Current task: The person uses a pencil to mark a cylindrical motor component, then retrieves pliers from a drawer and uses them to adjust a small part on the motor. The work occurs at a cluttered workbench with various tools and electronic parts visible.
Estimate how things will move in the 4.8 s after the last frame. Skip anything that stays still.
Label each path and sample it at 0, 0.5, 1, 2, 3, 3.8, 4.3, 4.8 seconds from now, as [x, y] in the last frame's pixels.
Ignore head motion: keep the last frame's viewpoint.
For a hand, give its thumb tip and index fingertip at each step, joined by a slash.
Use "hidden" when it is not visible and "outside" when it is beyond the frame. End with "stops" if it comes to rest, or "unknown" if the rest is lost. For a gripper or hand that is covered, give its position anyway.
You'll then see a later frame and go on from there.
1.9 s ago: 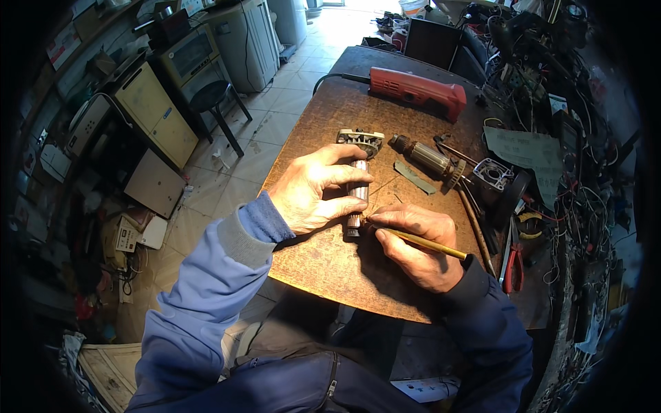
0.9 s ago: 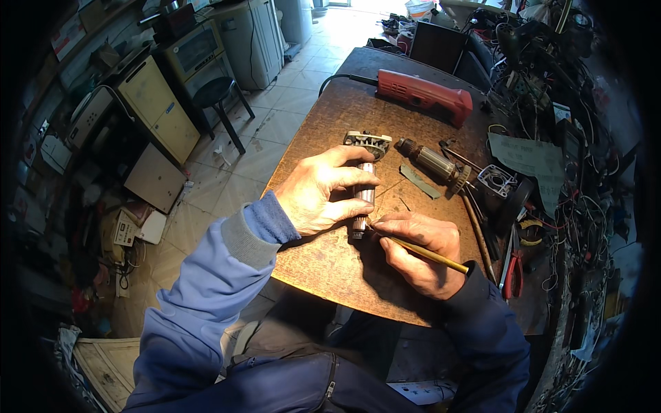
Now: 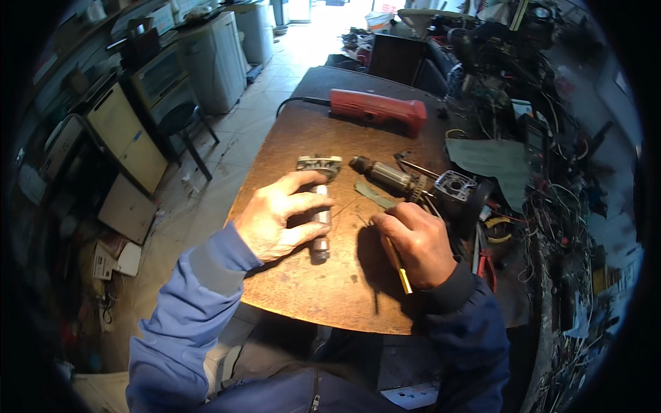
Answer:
motor armature with fan and end plate: [320, 209] [309, 204] [307, 200] [300, 181] [293, 182] [273, 181] [284, 178] [313, 199]
thin yellow pencil-like tool: [393, 256] [357, 249] stops
reddish wooden drawer: hidden hidden hidden [435, 306] [453, 347] [448, 356] [452, 348] [452, 348]
left hand: [317, 227]/[324, 200] [314, 224]/[318, 200] [311, 216]/[316, 193] [304, 194]/[309, 182] [294, 192]/[304, 177] [272, 190]/[284, 169] [287, 186]/[297, 170] [322, 210]/[327, 191]
right hand: [386, 235]/[379, 221] [367, 230]/[365, 209] [427, 337]/[422, 337] [479, 320]/[477, 314] [491, 362]/[495, 357] [490, 370]/[498, 364] [489, 355]/[497, 353] [470, 317]/[475, 303]

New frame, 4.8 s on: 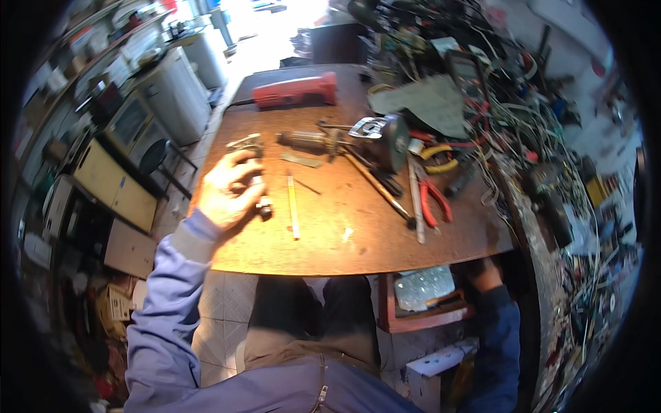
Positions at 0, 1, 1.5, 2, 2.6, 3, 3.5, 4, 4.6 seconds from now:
motor armature with fan and end plate: [254, 179] [253, 180] [252, 181] [252, 180] [238, 175] [240, 175] [229, 166] stops
reddish wooden drawer: [436, 299] [436, 299] [441, 290] [443, 264] hidden hidden hidden hidden hidden
flat metal utility knife: hidden [488, 331] [489, 307] [473, 265] [308, 164] [323, 148] [327, 144] [273, 143] [274, 134]
left hand: [260, 184]/[261, 168] [264, 185]/[262, 169] [262, 187]/[261, 169] [267, 185]/[265, 168] [265, 182]/[255, 159] [265, 189]/[258, 167] [305, 173]/[309, 162] [250, 121]/[254, 119] [292, 152]/[299, 150]
right hand: [463, 264]/[465, 249] [477, 323]/[476, 316] [481, 305]/[484, 301] [473, 260]/[473, 255] [316, 175]/[318, 162] [311, 140]/[304, 164] [321, 128]/[310, 146] [303, 163]/[297, 160] [298, 162]/[296, 157]

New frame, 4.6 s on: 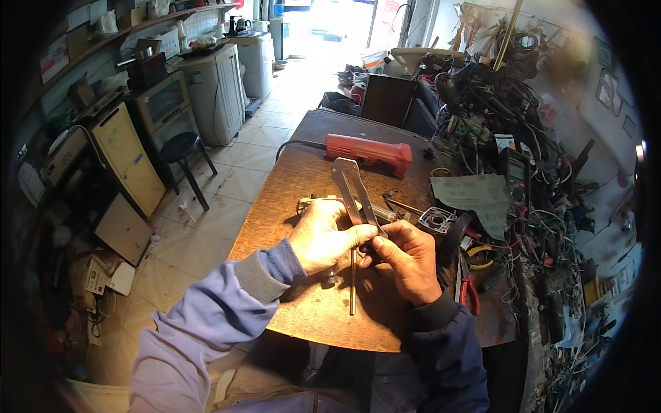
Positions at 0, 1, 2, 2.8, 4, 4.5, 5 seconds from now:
flat metal utility knife: [356, 202] [358, 222] [357, 218] [376, 225] [377, 231] [374, 268] [377, 280]
left hand: [373, 229]/[376, 227] [369, 213]/[375, 205] [367, 208]/[360, 209] [365, 223]/[369, 220] [367, 228]/[370, 221] [363, 227]/[370, 222] [372, 236]/[377, 232]
right hand: [375, 241]/[372, 234] [364, 248]/[371, 256] [370, 247]/[374, 231] [375, 240]/[373, 230] [373, 243]/[370, 232] [386, 239]/[367, 236] [384, 234]/[363, 245]

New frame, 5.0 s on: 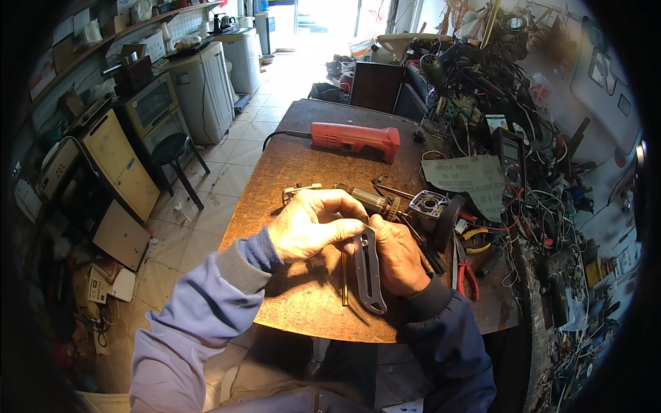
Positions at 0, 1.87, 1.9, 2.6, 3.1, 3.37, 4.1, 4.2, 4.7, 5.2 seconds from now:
flat metal utility knife: [369, 268] [413, 219] [414, 219] [381, 240] [380, 259] [380, 268] [372, 261] [370, 263] [369, 272] [365, 283]
left hand: [360, 223]/[366, 219] [357, 233]/[362, 224] [357, 233]/[363, 225] [311, 221]/[295, 180] [315, 224]/[303, 173] [320, 231]/[312, 186] [326, 232]/[323, 190] stops
right hand: [374, 220]/[353, 233] [397, 207]/[384, 210] [397, 207]/[384, 210] [358, 249]/[347, 233] [354, 271]/[348, 255] [356, 281]/[350, 266] [345, 271]/[336, 257] [344, 272]/[335, 257] [343, 274]/[332, 258] [342, 277]/[328, 263]

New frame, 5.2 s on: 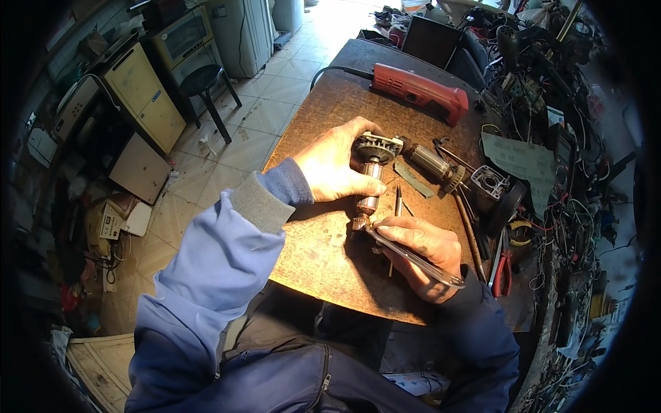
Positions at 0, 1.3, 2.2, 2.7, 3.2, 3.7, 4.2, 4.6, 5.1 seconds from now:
flat metal utility knife: [415, 257] [423, 247] [415, 262] [425, 245] [423, 246] [422, 251] [418, 257] [426, 247] [423, 246]

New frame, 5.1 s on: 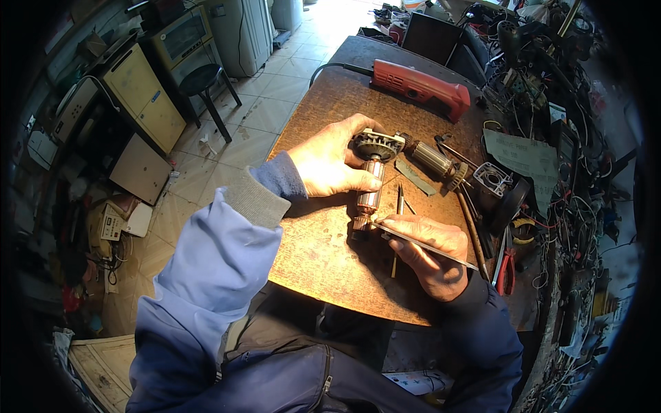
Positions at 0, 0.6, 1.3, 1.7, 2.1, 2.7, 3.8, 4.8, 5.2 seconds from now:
flat metal utility knife: [426, 246] [420, 255] [422, 261] [428, 243] [426, 246] [423, 255] [429, 243] [426, 247] [425, 250]
right hand: [393, 245]/[387, 225] [390, 246]/[381, 227] [392, 254]/[382, 238] [396, 243]/[390, 221] stops

